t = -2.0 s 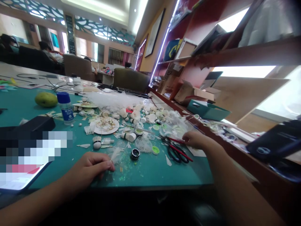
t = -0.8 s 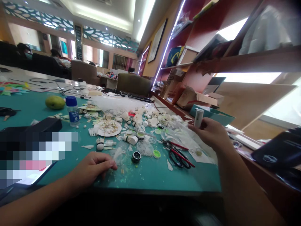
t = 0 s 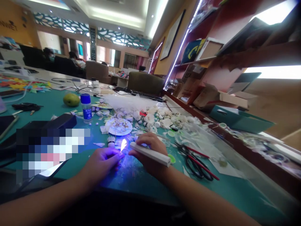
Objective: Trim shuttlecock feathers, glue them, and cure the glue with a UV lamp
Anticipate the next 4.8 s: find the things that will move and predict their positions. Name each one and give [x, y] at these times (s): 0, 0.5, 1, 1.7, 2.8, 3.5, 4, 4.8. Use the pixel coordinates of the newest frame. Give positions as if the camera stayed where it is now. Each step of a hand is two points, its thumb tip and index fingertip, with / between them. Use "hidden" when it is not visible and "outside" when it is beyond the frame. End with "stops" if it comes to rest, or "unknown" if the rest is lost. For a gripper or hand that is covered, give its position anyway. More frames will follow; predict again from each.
white UV lamp pen: [150, 154] [145, 150] [145, 154] [146, 153] [148, 155] stops
left hand: [125, 153]/[120, 165] [125, 153]/[120, 166] [126, 154]/[119, 167] [126, 154]/[120, 166] [125, 155]/[119, 163] [124, 155]/[118, 160] [124, 155]/[115, 160] [125, 156]/[118, 160]
right hand: [128, 150]/[135, 143] [129, 152]/[138, 132] [127, 153]/[135, 136] [129, 152]/[135, 137] [130, 153]/[136, 139] stops

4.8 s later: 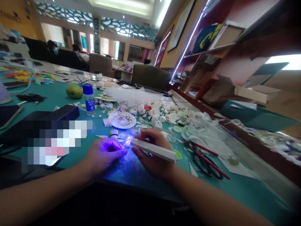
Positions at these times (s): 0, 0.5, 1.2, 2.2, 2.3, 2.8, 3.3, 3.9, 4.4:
small white feather piece: [127, 141] [123, 137] [122, 138] [126, 137] stops
left hand: [129, 150]/[122, 153] [130, 149]/[124, 154] [130, 148]/[127, 150] [129, 148]/[125, 152] [129, 147]/[125, 152] stops

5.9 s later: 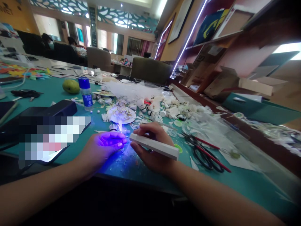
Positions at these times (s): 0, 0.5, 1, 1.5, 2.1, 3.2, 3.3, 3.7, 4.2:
small white feather piece: [120, 127] [122, 128] [122, 130] [126, 131] stops
left hand: [127, 143]/[125, 136] [127, 142]/[126, 139] [127, 144]/[126, 141] [129, 143]/[118, 146] [128, 143]/[118, 145] [129, 144]/[121, 144] [129, 144]/[121, 142] [130, 145]/[126, 137] [130, 145]/[127, 139]

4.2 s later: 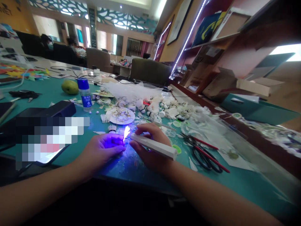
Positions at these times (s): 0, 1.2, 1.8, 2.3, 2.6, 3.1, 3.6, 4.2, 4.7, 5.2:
right hand: [131, 141]/[136, 129] [131, 142]/[137, 138] [130, 142]/[137, 138] [129, 143]/[136, 138] [129, 143]/[137, 138] [131, 141]/[137, 137] [131, 141]/[137, 137] [131, 141]/[138, 136] [130, 141]/[139, 132] [130, 140]/[137, 132]

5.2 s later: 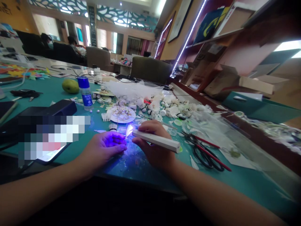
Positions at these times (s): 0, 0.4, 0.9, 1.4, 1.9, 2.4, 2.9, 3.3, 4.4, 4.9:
right hand: [131, 138]/[139, 131] [133, 136]/[140, 128] [138, 135]/[142, 127] [137, 138]/[140, 126] stops

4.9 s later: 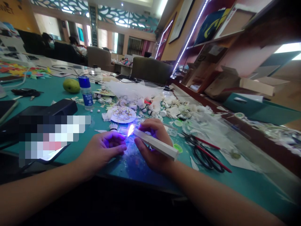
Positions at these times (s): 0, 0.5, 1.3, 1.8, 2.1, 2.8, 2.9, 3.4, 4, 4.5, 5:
white UV lamp pen: [156, 143] [154, 143] [153, 144] [153, 143] [150, 140] [137, 171] [130, 185] [207, 119] hidden hidden hidden
small white feather piece: [130, 131] [131, 131] [130, 131] [129, 130] [124, 129] [126, 131] [125, 130] [126, 131] [117, 125] stops
left hand: [130, 146]/[127, 139] [129, 146]/[126, 139] [129, 145]/[126, 132] [127, 142]/[126, 137] [122, 136]/[123, 134] [126, 138]/[126, 139] [126, 140]/[125, 140] [127, 140]/[126, 145] [121, 132]/[121, 134] [121, 131]/[118, 141] [122, 132]/[118, 144]
right hand: [137, 138]/[141, 127] [136, 139]/[139, 128] [135, 139]/[138, 129] [134, 138]/[138, 129] [127, 145]/[135, 135] [135, 153]/[134, 149] [135, 168]/[136, 170] [206, 130]/[212, 130] [199, 134]/[200, 132] [196, 129]/[194, 131] [199, 142]/[199, 141]

